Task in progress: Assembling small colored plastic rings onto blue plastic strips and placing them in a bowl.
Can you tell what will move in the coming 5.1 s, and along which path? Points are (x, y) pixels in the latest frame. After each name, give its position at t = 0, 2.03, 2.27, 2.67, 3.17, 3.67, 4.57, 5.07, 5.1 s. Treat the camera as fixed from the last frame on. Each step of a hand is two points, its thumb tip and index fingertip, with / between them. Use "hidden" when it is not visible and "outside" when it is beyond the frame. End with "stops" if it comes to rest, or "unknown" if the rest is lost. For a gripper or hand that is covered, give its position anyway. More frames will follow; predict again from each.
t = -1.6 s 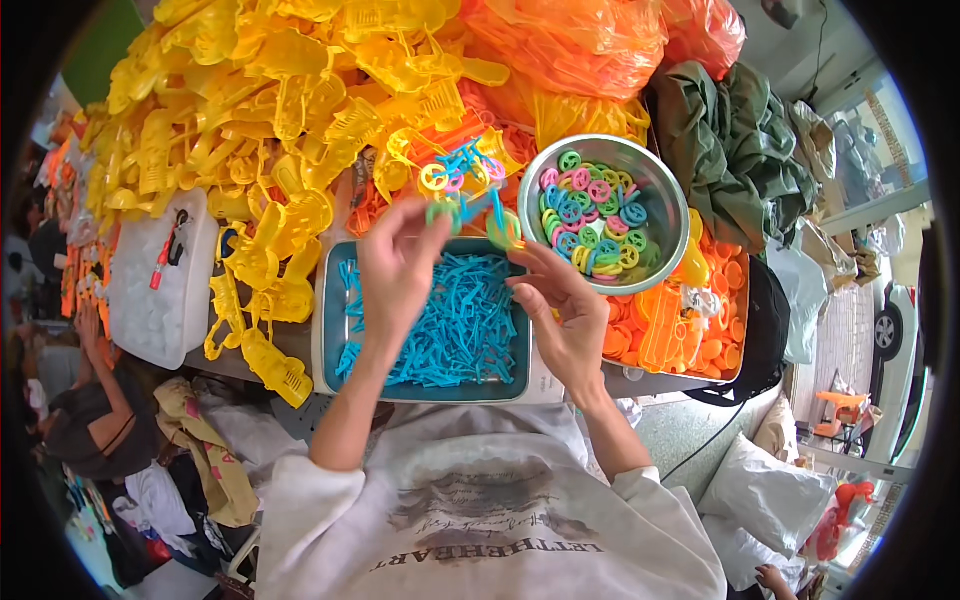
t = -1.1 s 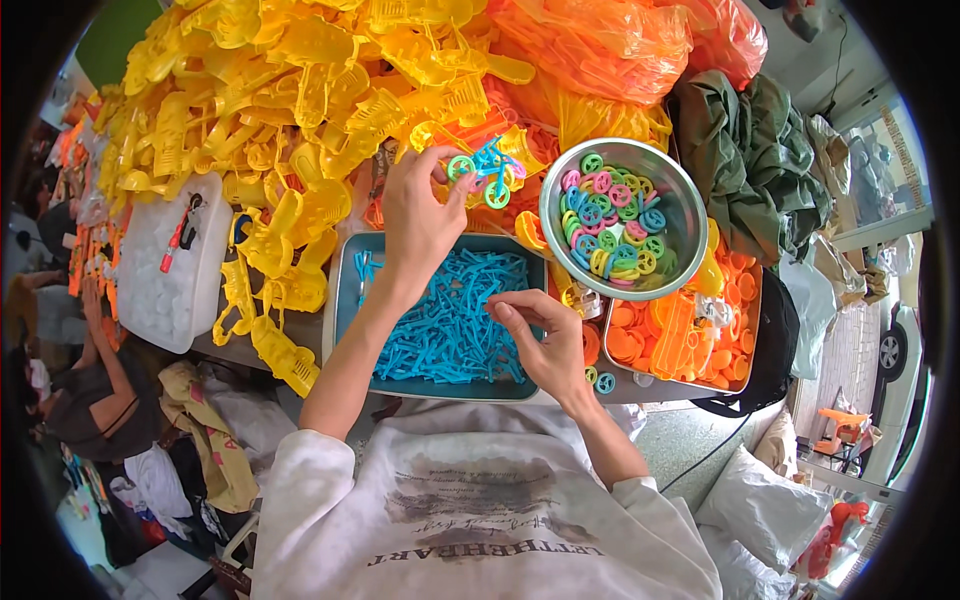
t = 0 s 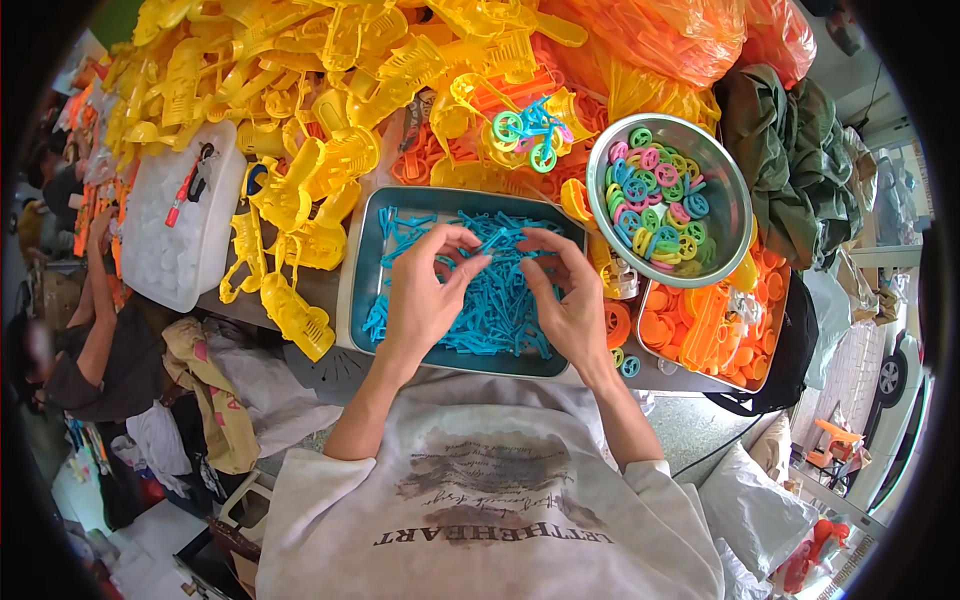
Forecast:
left hand: (484, 261)/(477, 245) (468, 270)/(473, 244) (477, 288)/(490, 266) (461, 275)/(472, 258) (457, 308)/(465, 293) (430, 292)/(445, 281) (412, 273)/(412, 243) (384, 279)/(401, 252) (374, 278)/(390, 252)
right hand: (527, 266)/(527, 235) (547, 266)/(559, 262) (548, 264)/(559, 261) (551, 267)/(562, 261) (547, 266)/(558, 260) stops

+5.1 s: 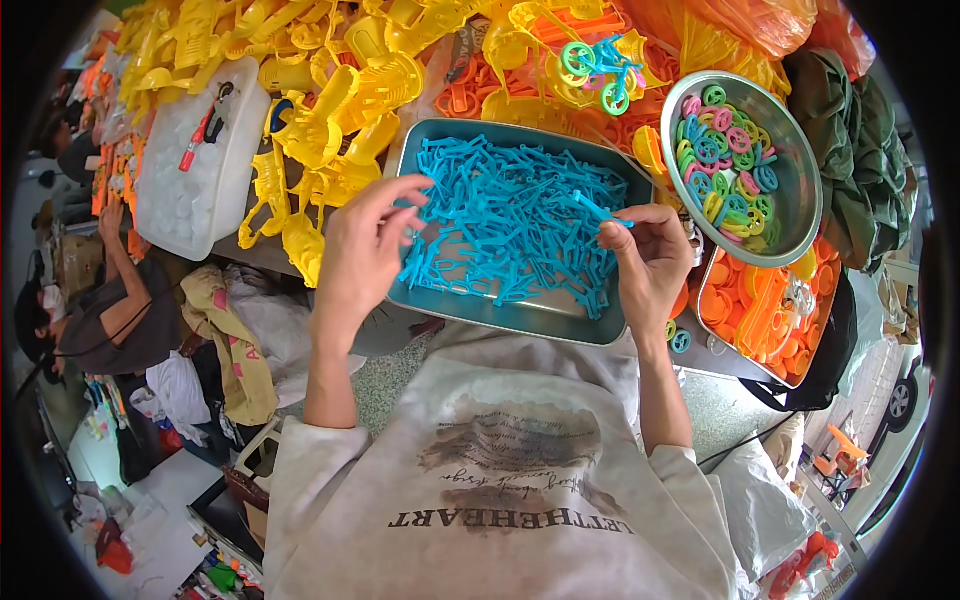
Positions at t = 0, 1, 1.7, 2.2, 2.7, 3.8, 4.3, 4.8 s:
blue plastic fork piece: (600, 210) (629, 204) (640, 203) (648, 210) (603, 215) (556, 247) stops
left hand: (411, 220)/(430, 192) (454, 242)/(472, 215) (478, 260)/(499, 236) (532, 321)/(537, 260) (494, 201)/(510, 184) (535, 223)/(528, 216) (543, 232)/(539, 220) (542, 231)/(537, 219)
right hand: (604, 223)/(617, 217) (640, 214)/(644, 211) (650, 216)/(649, 214) (662, 223)/(655, 217) (609, 232)/(621, 228) (573, 259)/(567, 251) stops

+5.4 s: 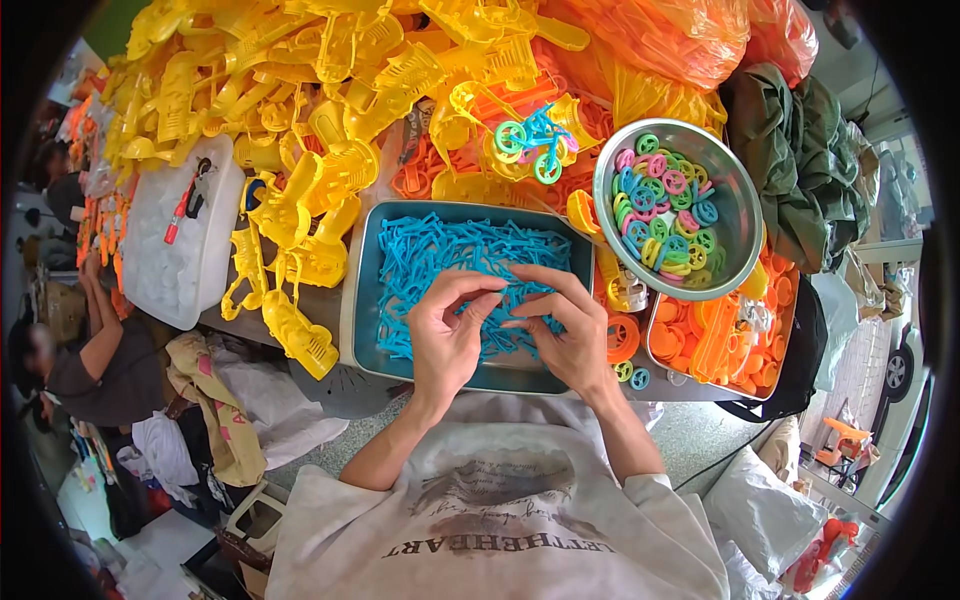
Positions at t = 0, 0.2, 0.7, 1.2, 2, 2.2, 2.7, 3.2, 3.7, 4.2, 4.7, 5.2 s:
blue plastic fork piece: (509, 301) (509, 302) (506, 309) (511, 312) (519, 315) (512, 317) (512, 315) (510, 316) (509, 309) (510, 308) (553, 269) (547, 271)
left hand: (498, 297)/(496, 285) (494, 295)/(496, 289) (493, 301)/(493, 305) (497, 297)/(497, 303) (496, 319)/(505, 301) (485, 327)/(501, 296) (476, 326)/(502, 292) (476, 324)/(497, 301) (476, 319)/(494, 298) (478, 316)/(498, 298) (487, 274)/(493, 260) (484, 269)/(478, 255)
right hand: (526, 311)/(522, 304) (524, 320)/(518, 313) (523, 326)/(518, 319) (530, 326)/(521, 320) (536, 326)/(529, 318) (530, 330)/(526, 322) (528, 328)/(527, 325) (533, 324)/(526, 325) (522, 321)/(520, 313) (504, 324)/(512, 290) (549, 277)/(545, 261) (540, 282)/(539, 264)

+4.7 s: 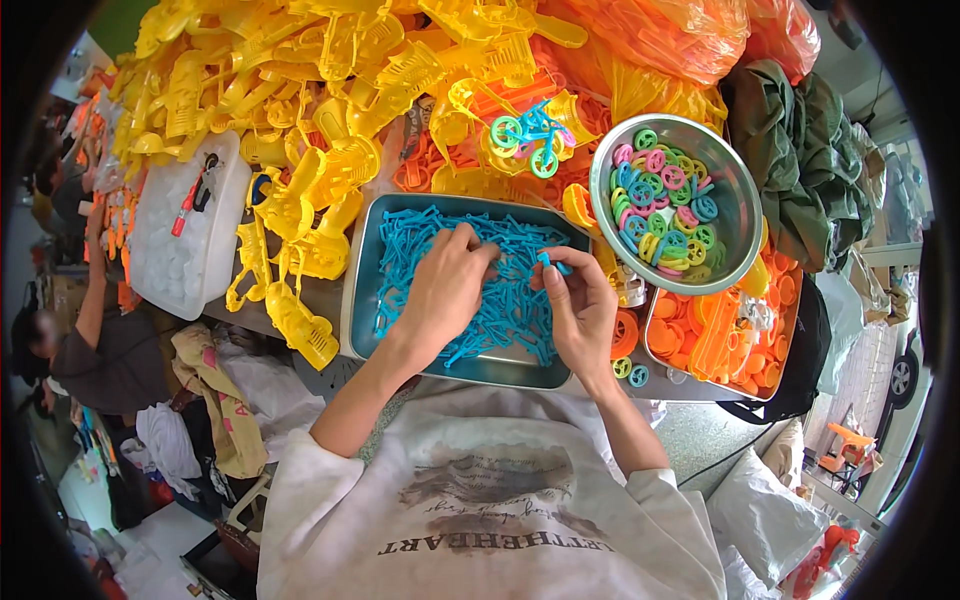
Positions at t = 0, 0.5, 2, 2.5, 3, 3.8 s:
blue plastic fork piece: (552, 264) (546, 266) (516, 277) (521, 279) (519, 288) (529, 293)
left hand: (488, 269)/(493, 255) (484, 264)/(479, 250) (490, 270)/(504, 267) (491, 277)/(501, 276) (493, 284)/(500, 280) (499, 295)/(511, 292)
right hand: (547, 272)/(544, 256) (539, 277)/(538, 259) (534, 285)/(524, 274) (536, 288)/(531, 273) (528, 292)/(524, 278) (526, 299)/(521, 288)

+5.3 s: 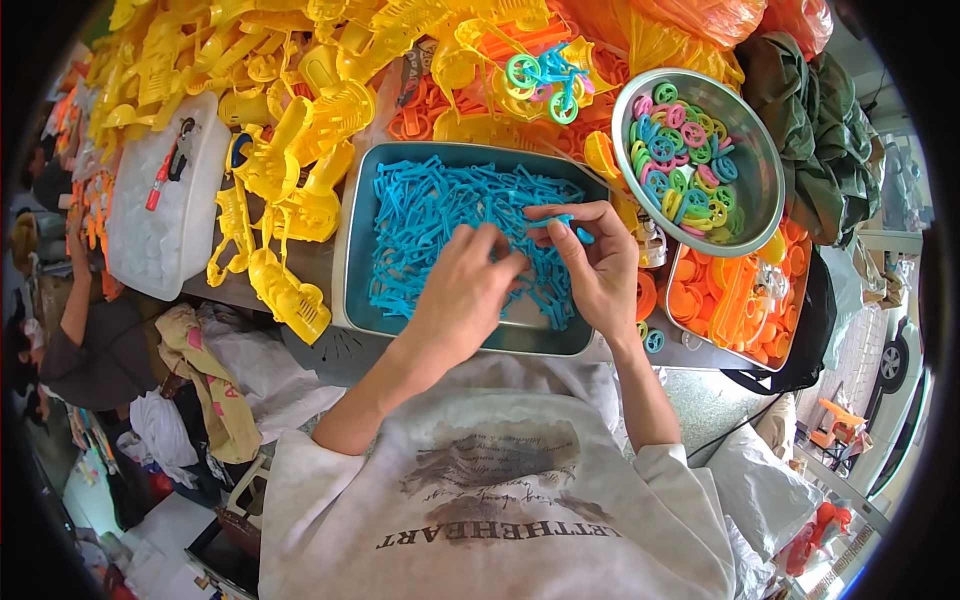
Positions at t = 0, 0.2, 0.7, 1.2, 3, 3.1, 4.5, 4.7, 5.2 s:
blue plastic fork piece: (558, 225) (563, 227) (561, 228) (543, 245) (516, 213) (515, 210) (508, 263) (508, 264) (530, 239)
blue plastic handlebar strip: hidden hidden (495, 221) (517, 231) (509, 232) (510, 231) (500, 266) (498, 267) (527, 232)
left hand: (504, 284)/(515, 270) (507, 289)/(516, 281) (495, 236)/(491, 228) (501, 223)/(509, 216) (502, 243)/(505, 215) (501, 240)/(503, 214) (493, 281)/(537, 239) (491, 282)/(534, 245) (517, 236)/(530, 220)
right hand: (554, 225)/(551, 212) (550, 229)/(550, 215) (542, 233)/(537, 218) (525, 254)/(515, 241) (533, 238)/(537, 189) (532, 240)/(536, 193) (525, 262)/(524, 282) (519, 266)/(521, 290) (544, 238)/(525, 269)

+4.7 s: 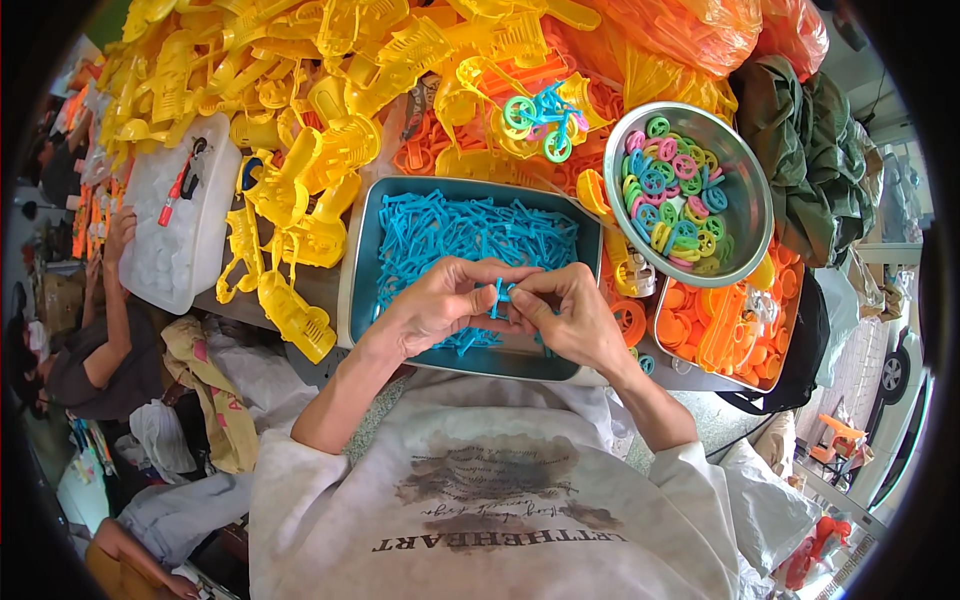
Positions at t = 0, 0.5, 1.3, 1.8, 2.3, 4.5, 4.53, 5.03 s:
blue plastic fork piece: (506, 294) (527, 271) (607, 340) (612, 271) (553, 262) (522, 246) (522, 248) (528, 251)
blue plastic handlebar strip: (497, 297) (524, 264) (642, 332) (637, 278) (573, 258) hidden hidden hidden
small blue plastic wheel: hidden hidden hidden (597, 191) (537, 255) (506, 244) (508, 246) (513, 254)
left hand: (489, 311)/(531, 276) (514, 269)/(528, 252) (626, 181)/(644, 169) (594, 202)/(605, 189) (530, 260)/(548, 238) (497, 253)/(502, 228) (498, 250)/(505, 224) (501, 256)/(512, 225)
right hand: (516, 296)/(518, 318) (540, 271)/(521, 300) (616, 337)/(602, 320) (617, 282)/(614, 259) (555, 274)/(550, 252) (533, 254)/(516, 257) (535, 253)/(517, 257) (543, 254)/(525, 258)

